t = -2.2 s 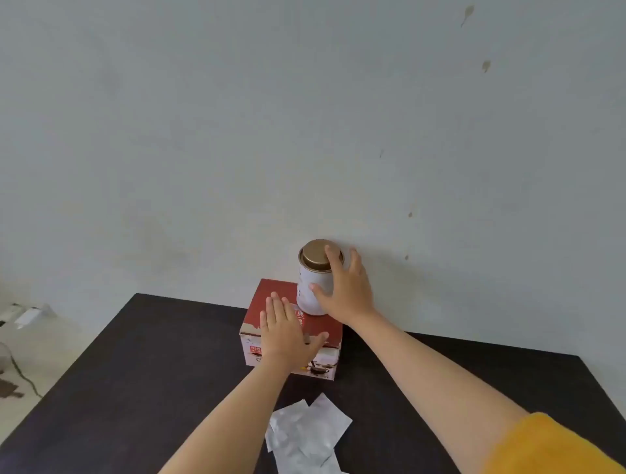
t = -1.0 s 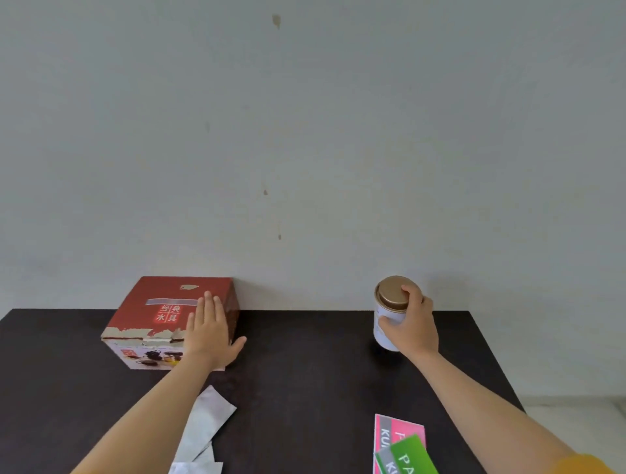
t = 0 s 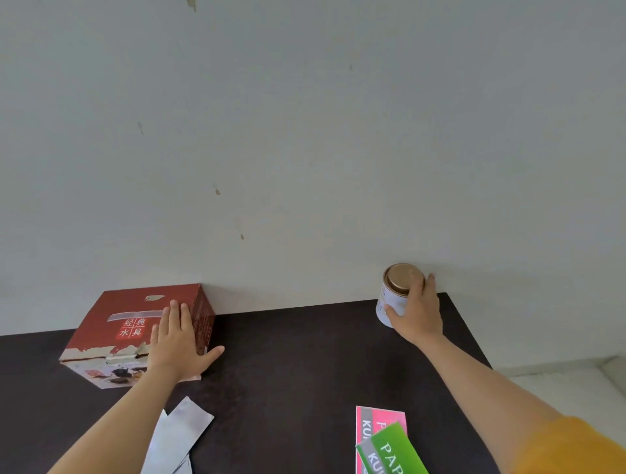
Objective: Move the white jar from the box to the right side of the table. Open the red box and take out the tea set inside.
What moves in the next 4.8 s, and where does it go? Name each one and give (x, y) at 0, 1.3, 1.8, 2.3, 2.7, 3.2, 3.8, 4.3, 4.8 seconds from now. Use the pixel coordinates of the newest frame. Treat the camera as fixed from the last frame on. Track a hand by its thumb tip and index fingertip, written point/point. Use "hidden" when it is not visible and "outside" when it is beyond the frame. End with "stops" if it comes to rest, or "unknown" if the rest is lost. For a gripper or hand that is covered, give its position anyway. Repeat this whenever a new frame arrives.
red cardboard box: (138, 335) (141, 336) (137, 338) (135, 351) (112, 404) (78, 426) (127, 390) (125, 390) (116, 396)
left hand: (226, 343)/(183, 302) (113, 363)/(107, 326) (117, 364)/(85, 321) (109, 380)/(77, 352) (73, 451)/(35, 412) (4, 388)/outside (68, 372)/(78, 342) (70, 374)/(81, 344) (72, 373)/(82, 344)
right hand: (384, 307)/(414, 273) (126, 385)/(139, 345) (134, 370)/(150, 333) (139, 371)/(165, 340) (110, 446)/(143, 395) (78, 374)/(120, 334) (110, 379)/(148, 333) (69, 389)/(87, 354) (47, 356)/(93, 346)

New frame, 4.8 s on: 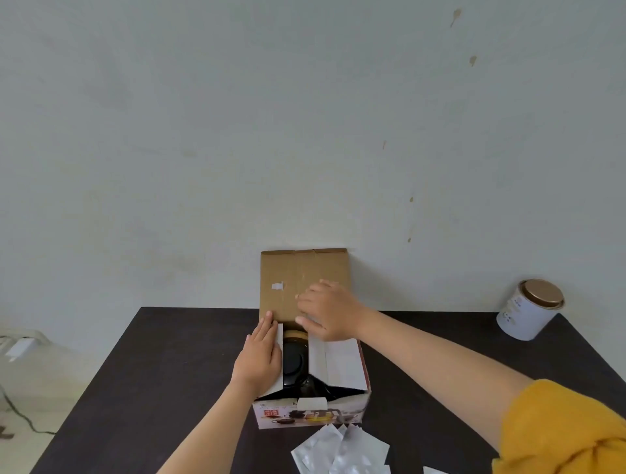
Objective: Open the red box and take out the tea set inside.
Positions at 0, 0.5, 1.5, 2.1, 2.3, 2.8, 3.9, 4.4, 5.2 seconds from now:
stack of round wooden coasters: hidden (335, 357) (335, 357) (335, 357) (335, 351) (382, 334) (450, 325) stops
left hand: (277, 339)/(275, 317) (289, 342)/(275, 317) (272, 340)/(288, 312) (297, 363)/(266, 332) (294, 366)/(267, 331) (356, 362)/(299, 333) (383, 369)/(307, 343) (382, 368)/(308, 342) (374, 369)/(305, 343)
right hand: (297, 316)/(309, 316) (321, 346)/(336, 323) (318, 360)/(341, 324) (321, 380)/(333, 324) (323, 375)/(335, 324) (365, 352)/(379, 308) (436, 333)/(445, 313) (415, 322)/(423, 302) (325, 353)/(335, 326)

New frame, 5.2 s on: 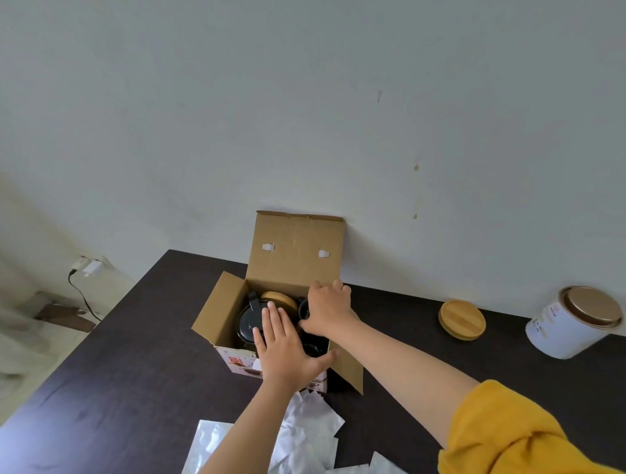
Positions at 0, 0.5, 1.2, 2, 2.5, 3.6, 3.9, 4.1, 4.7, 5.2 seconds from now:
glass cup with black handle: (312, 312) (347, 295) (516, 368) (498, 322) stops
glass cup with black handle: (313, 345) (313, 345) (313, 345) (313, 345) (313, 345) (303, 345) (301, 336) (305, 320) (431, 359) (509, 377)
left hand: (337, 345)/(279, 305) (338, 346)/(278, 306) (339, 347)/(281, 307) (342, 346)/(284, 308) (343, 346)/(282, 307) (272, 365)/(257, 298) (272, 367)/(257, 299) (273, 367)/(256, 299) (336, 358)/(278, 312) (336, 358)/(280, 311)
right hand: (296, 318)/(314, 295) (337, 305)/(351, 270) (504, 376)/(513, 351) (498, 328)/(502, 305) (490, 328)/(497, 301) (281, 352)/(305, 343) (279, 347)/(301, 331) (285, 330)/(306, 303) (415, 365)/(433, 338) (491, 372)/(525, 365)

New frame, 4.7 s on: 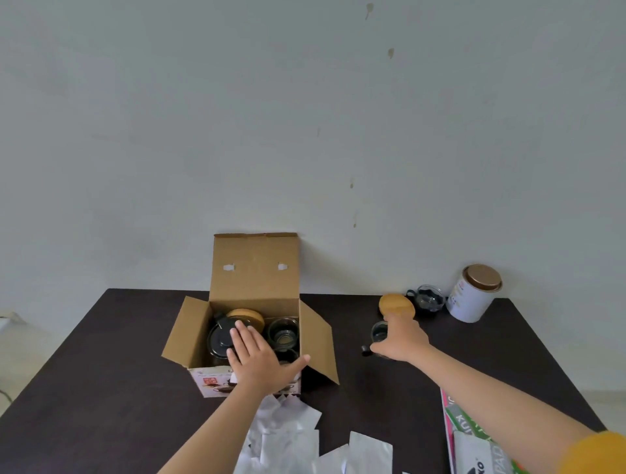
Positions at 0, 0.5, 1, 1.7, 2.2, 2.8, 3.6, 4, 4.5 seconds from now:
glass cup with black handle: (384, 339) (441, 343) (436, 323) stops
glass cup with black handle: (283, 334) (283, 334) (283, 334) (283, 334) (283, 334) (280, 332) (279, 312) (369, 326) (448, 352)
left hand: (310, 353)/(248, 325) (310, 354)/(250, 324) (315, 349)/(253, 324) (314, 351)/(253, 322) (270, 355)/(252, 320) (262, 366)/(240, 319) (264, 358)/(241, 318) (290, 348)/(230, 318) (297, 357)/(233, 320)
right hand: (373, 346)/(383, 322) (428, 341)/(450, 331) (420, 322)/(441, 320) (373, 321)/(388, 304) (268, 327)/(274, 316) (275, 342)/(282, 318) (267, 324)/(286, 292) (361, 342)/(373, 316) (444, 364)/(450, 338)

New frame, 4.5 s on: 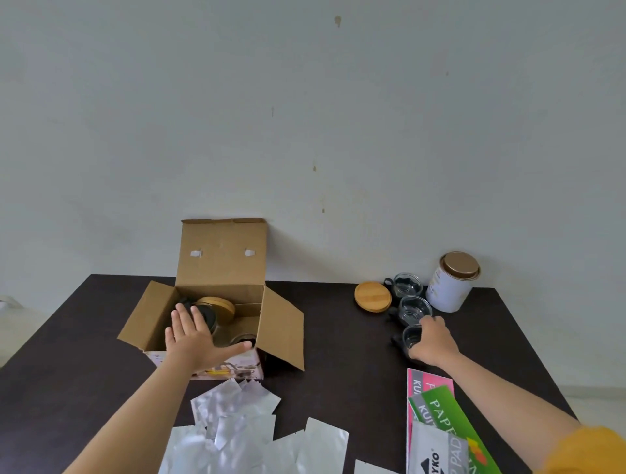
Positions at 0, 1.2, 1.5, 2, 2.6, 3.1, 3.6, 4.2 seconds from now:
glass cup with black handle: (244, 341) (244, 341) (244, 341) (243, 342) (331, 301) (453, 307) (455, 322) (454, 324)
left hand: (251, 342)/(193, 305) (239, 348)/(192, 306) (230, 357)/(192, 308) (229, 359)/(191, 307) (246, 339)/(191, 304) stops
right hand: (409, 354)/(419, 328) (238, 323)/(236, 313) (227, 345)/(238, 335) (222, 345)/(233, 321) (321, 311)/(335, 292) (435, 315)/(449, 300) (443, 326)/(456, 310) (438, 322)/(445, 309)

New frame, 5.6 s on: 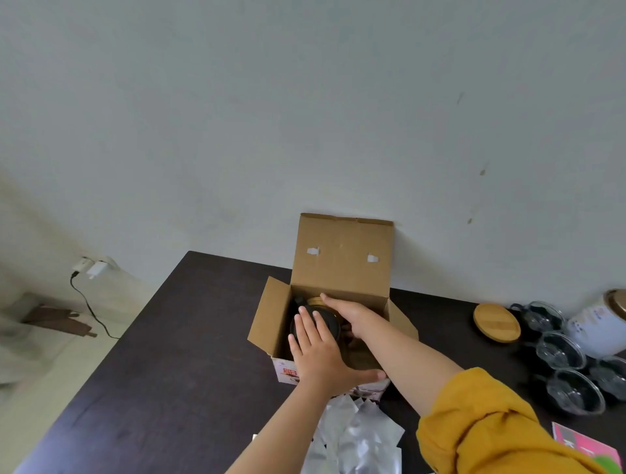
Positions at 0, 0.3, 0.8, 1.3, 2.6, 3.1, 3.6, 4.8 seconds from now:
stack of round wooden coasters: (322, 304) (321, 303) (363, 284) (454, 344) (449, 359) stops
glass teapot with black lid: (318, 329) (318, 329) (318, 329) (318, 329) (318, 329) (312, 332) (326, 318) (399, 306)
left hand: (383, 368)/(313, 307) (385, 367)/(313, 308) (385, 368)/(313, 308) (386, 368)/(316, 307) (359, 361)/(312, 306) (323, 378)/(278, 307) (307, 369)/(267, 301) (258, 350)/(220, 288)
right hand: (319, 295)/(345, 312) (315, 295)/(341, 309) (372, 274)/(380, 286) (444, 342)/(473, 344) (406, 330)/(431, 303) (297, 351)/(313, 301) (320, 327)/(331, 282) (396, 314)/(410, 271)

